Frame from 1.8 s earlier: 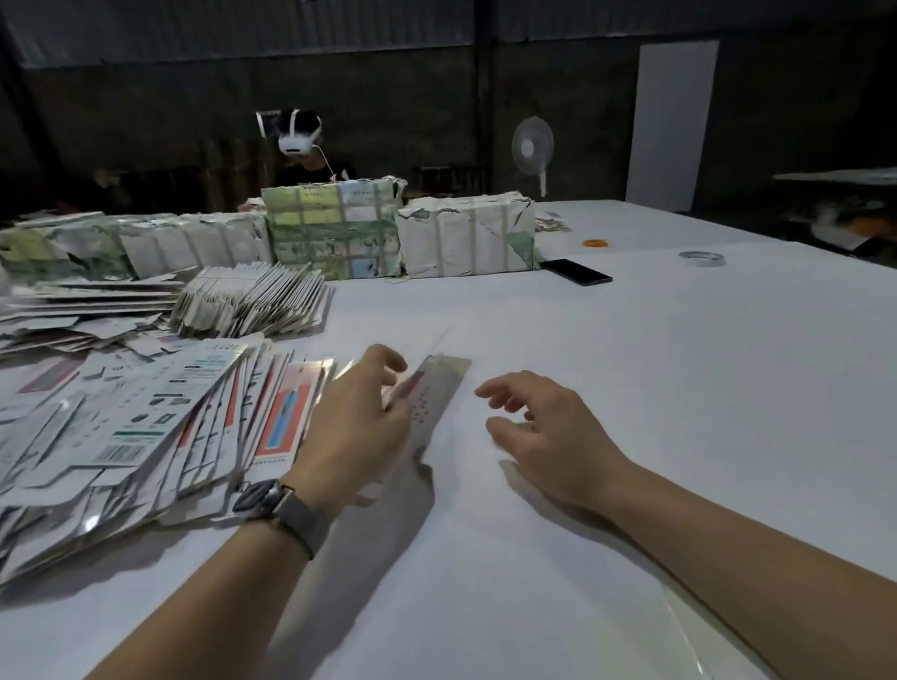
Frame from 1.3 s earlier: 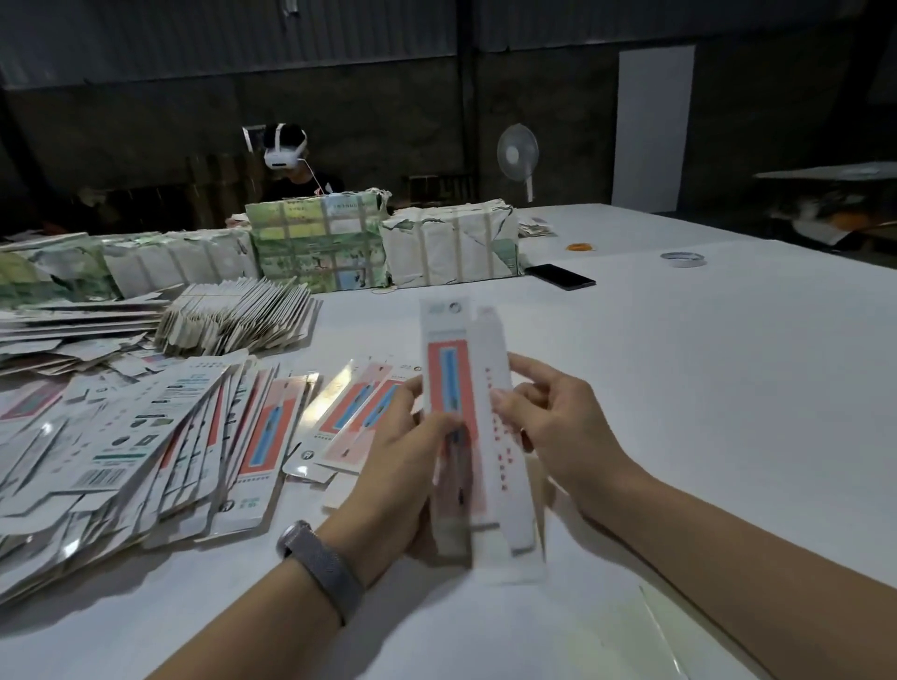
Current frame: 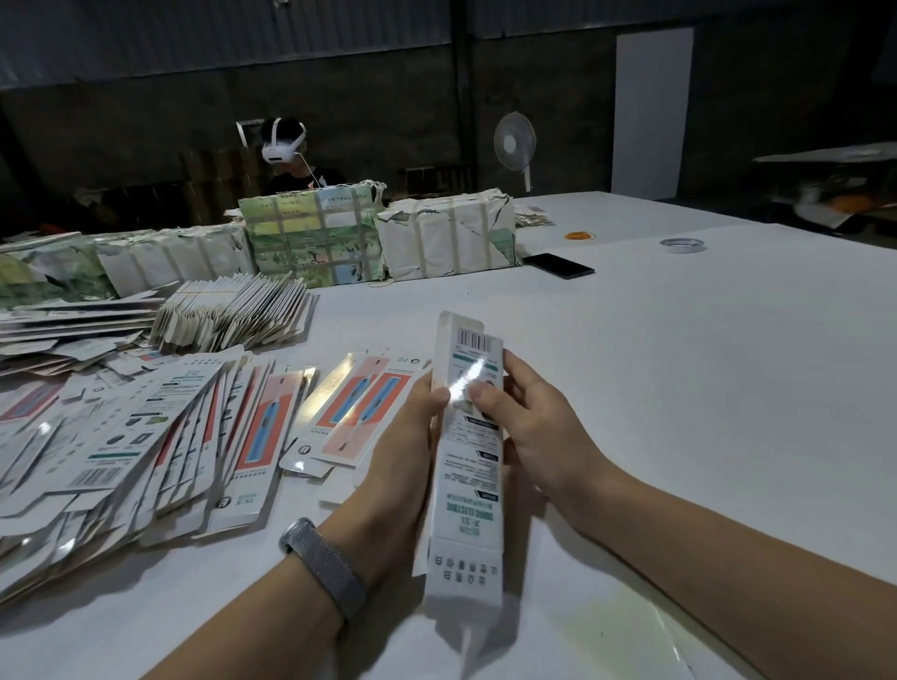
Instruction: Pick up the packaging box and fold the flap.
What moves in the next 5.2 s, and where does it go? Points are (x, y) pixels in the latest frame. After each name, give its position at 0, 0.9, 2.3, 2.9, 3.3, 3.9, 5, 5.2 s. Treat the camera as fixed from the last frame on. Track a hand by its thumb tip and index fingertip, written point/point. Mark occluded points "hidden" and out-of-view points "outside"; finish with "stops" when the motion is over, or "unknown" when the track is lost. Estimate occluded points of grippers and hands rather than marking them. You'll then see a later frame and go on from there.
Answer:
white toothbrush packaging box: (467, 470) (475, 481) (492, 514) (499, 521) (509, 533) (490, 548) (453, 538) (490, 515)
left hand: (452, 395)/(486, 385) (435, 376)/(426, 339) (458, 393)/(464, 355) (461, 400)/(463, 367) (481, 414)/(478, 375) (478, 412)/(486, 365) (461, 409)/(475, 370) (447, 396)/(453, 370)
right hand: (469, 385)/(465, 360) (472, 384)/(458, 329) (496, 378)/(500, 363) (497, 384)/(482, 362) (491, 373)/(501, 388) (484, 383)/(478, 396) (494, 364)/(474, 384) (488, 375)/(486, 363)

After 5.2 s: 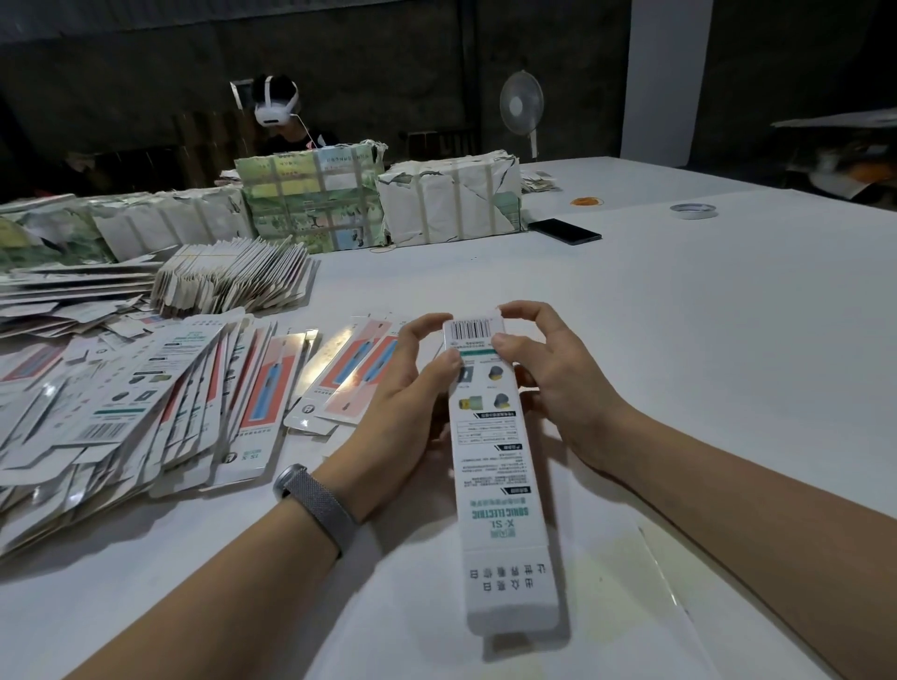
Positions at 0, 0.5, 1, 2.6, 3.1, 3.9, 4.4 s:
white toothbrush packaging box: (495, 465) (497, 471) (503, 463) outside outside hidden hidden
white toothbrush packaging box: (371, 369) (371, 369) (371, 369) (371, 369) (371, 369) (412, 314) (435, 369)
left hand: (452, 354)/(457, 328) (457, 352)/(462, 325) (456, 347)/(458, 330) (460, 388)/(475, 376) (417, 381)/(398, 339) (380, 297)/(367, 247) (390, 317)/(441, 330)
right hand: (493, 334)/(491, 322) (493, 338)/(496, 327) (493, 331)/(493, 319) (850, 319)/(855, 299) (460, 383)/(449, 373) (463, 340)/(465, 309) (468, 351)/(463, 295)

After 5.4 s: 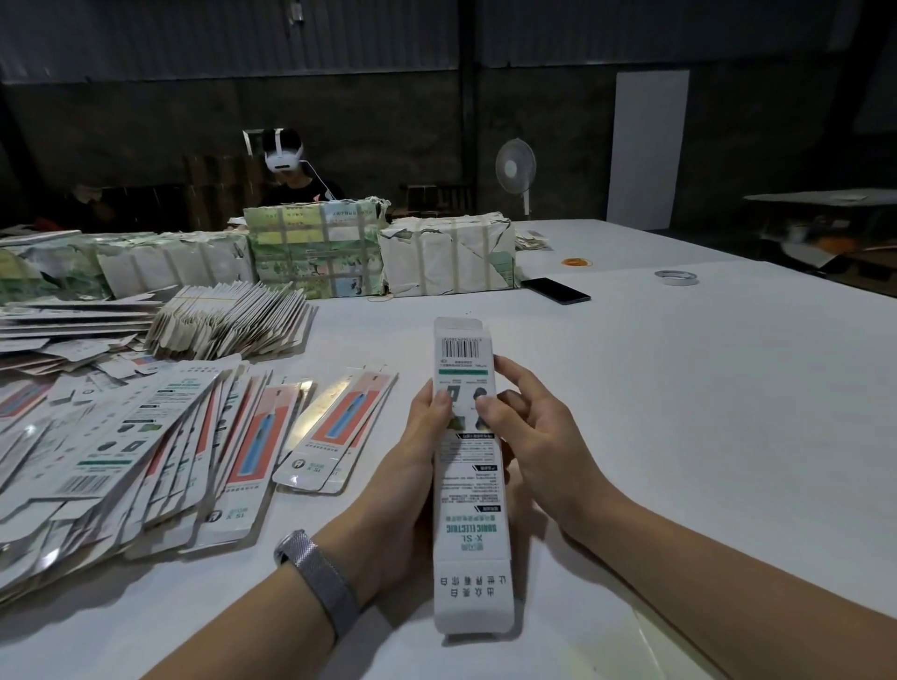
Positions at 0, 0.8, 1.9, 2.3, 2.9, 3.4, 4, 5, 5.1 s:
white toothbrush packaging box: (469, 474) (479, 492) (494, 527) (494, 536) (472, 542) (452, 560) (447, 564) (455, 553) (457, 550)
left hand: (453, 396)/(475, 383) (439, 397)/(423, 352) (466, 417)/(454, 386) (474, 429)/(458, 391) (474, 427)/(456, 396) (478, 442)/(480, 404) (480, 449)/(487, 410) (462, 430)/(456, 391) (466, 430)/(455, 391)
right hand: (480, 398)/(481, 353) (478, 409)/(466, 359) (491, 408)/(476, 389) (491, 413)/(485, 393) (487, 411)/(478, 391) (483, 403)/(490, 415) (480, 404)/(479, 419) (484, 407)/(485, 385) (484, 405)/(491, 386)

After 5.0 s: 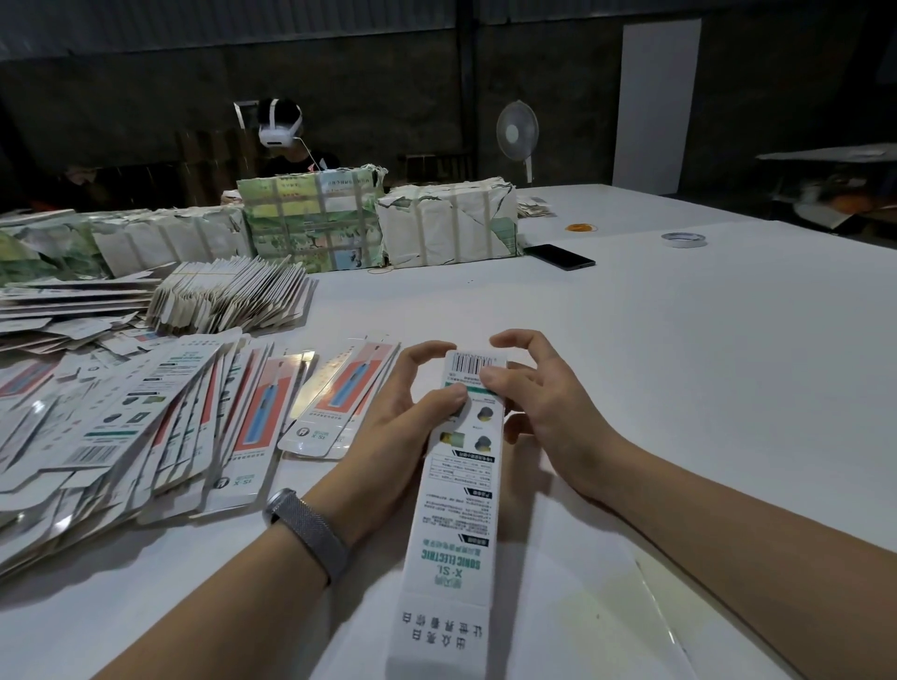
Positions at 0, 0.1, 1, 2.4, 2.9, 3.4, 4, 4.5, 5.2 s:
white toothbrush packaging box: (457, 508) (459, 505) (445, 469) outside outside hidden hidden hidden hidden
white toothbrush packaging box: (338, 394) (338, 394) (338, 394) (338, 394) (338, 394) (365, 372) (487, 349) (448, 401) (449, 397)
left hand: (464, 393)/(457, 354) (468, 393)/(456, 354) (455, 383)/(443, 325) (466, 461)/(503, 486) (442, 429)/(458, 428) (372, 407)/(381, 364) (430, 400)/(424, 337) (395, 339)/(476, 357) (427, 345)/(466, 349)
right hand: (486, 369)/(486, 349) (485, 367)/(493, 348) (503, 342)/(521, 353) outside (457, 421)/(451, 408) (473, 409)/(460, 417) (487, 354)/(482, 338) (450, 370)/(444, 319) (443, 385)/(459, 312)

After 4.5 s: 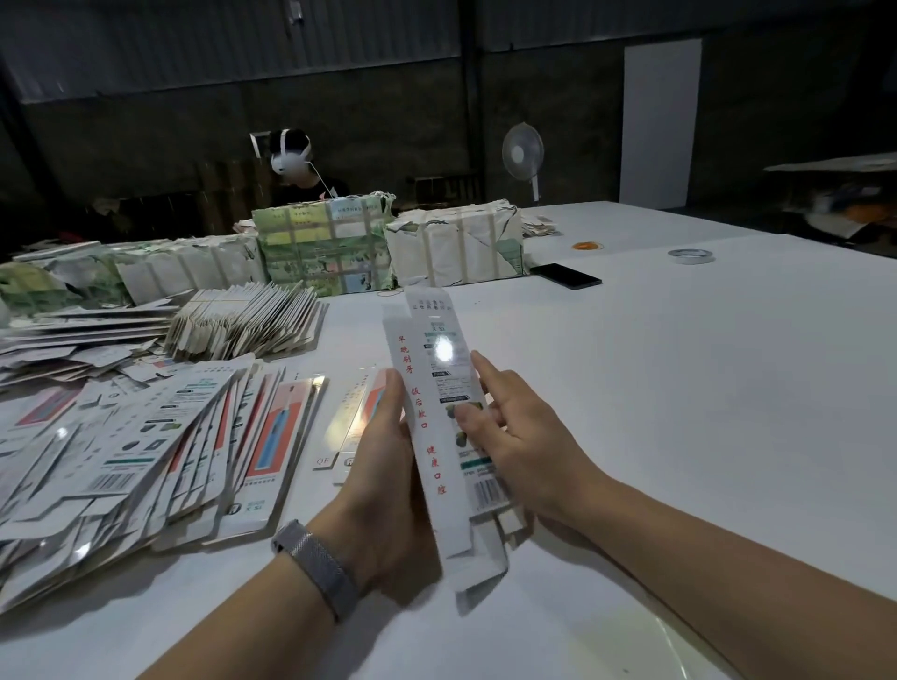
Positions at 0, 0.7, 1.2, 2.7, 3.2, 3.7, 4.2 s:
white toothbrush packaging box: (451, 428) (453, 425) (463, 422) (487, 490) (497, 511) (490, 508) (494, 515)
left hand: (401, 366)/(480, 382) (431, 373)/(471, 374) (463, 372)/(458, 369) (449, 389)/(448, 366) (459, 399)/(456, 379) (455, 396)/(449, 375) (463, 402)/(456, 377)
right hand: (455, 396)/(449, 345) (448, 411)/(464, 338) (449, 426)/(459, 338) (471, 384)/(464, 347) (492, 380)/(473, 375) (488, 378)/(492, 343) (488, 385)/(489, 351)

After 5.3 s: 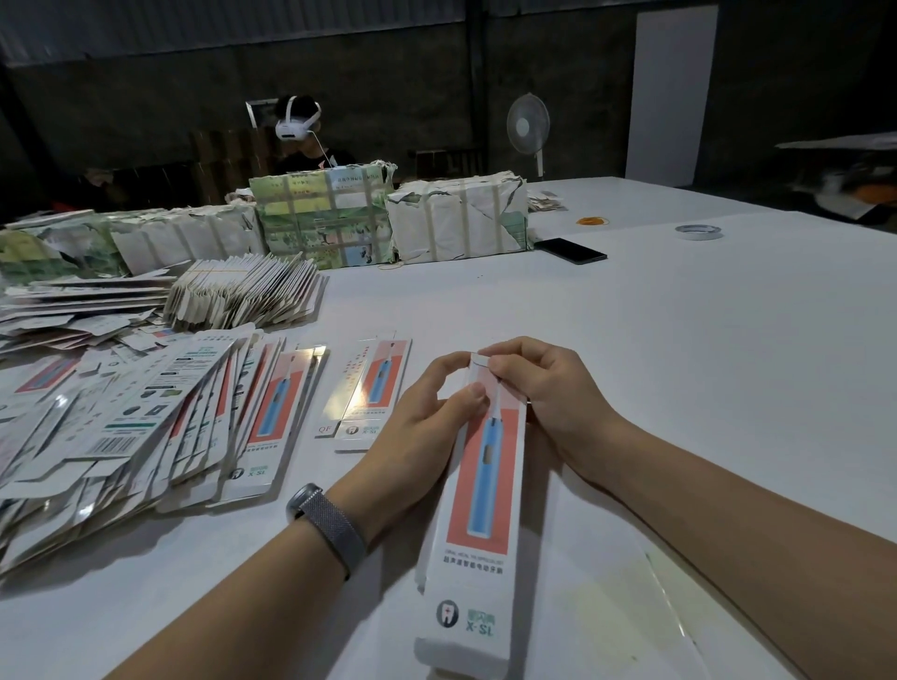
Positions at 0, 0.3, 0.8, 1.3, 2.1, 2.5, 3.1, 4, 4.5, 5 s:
white toothbrush packaging box: (479, 505) (473, 507) (469, 506) (460, 502) (459, 485) (469, 432) (496, 332) outside outside hidden
white toothbrush packaging box: (367, 391) (367, 391) (367, 391) (367, 391) (367, 391) (367, 391) (367, 391) (367, 391) (367, 391) (380, 365)
left hand: (480, 384)/(482, 362) (485, 386)/(489, 360) (486, 380)/(489, 344) (471, 374)/(484, 345) (454, 359)/(456, 335) (464, 371)/(458, 342) (465, 384)/(476, 381) (463, 448)/(461, 430) (440, 394)/(445, 373) (416, 399)/(412, 374)
right hand: (492, 357)/(478, 368) (496, 360)/(491, 375) (506, 356)/(501, 367) (504, 348)/(487, 362) (488, 349)/(506, 349) (526, 319)/(535, 324) (486, 372)/(496, 321) outside (508, 375)/(495, 361) (476, 399)/(459, 401)

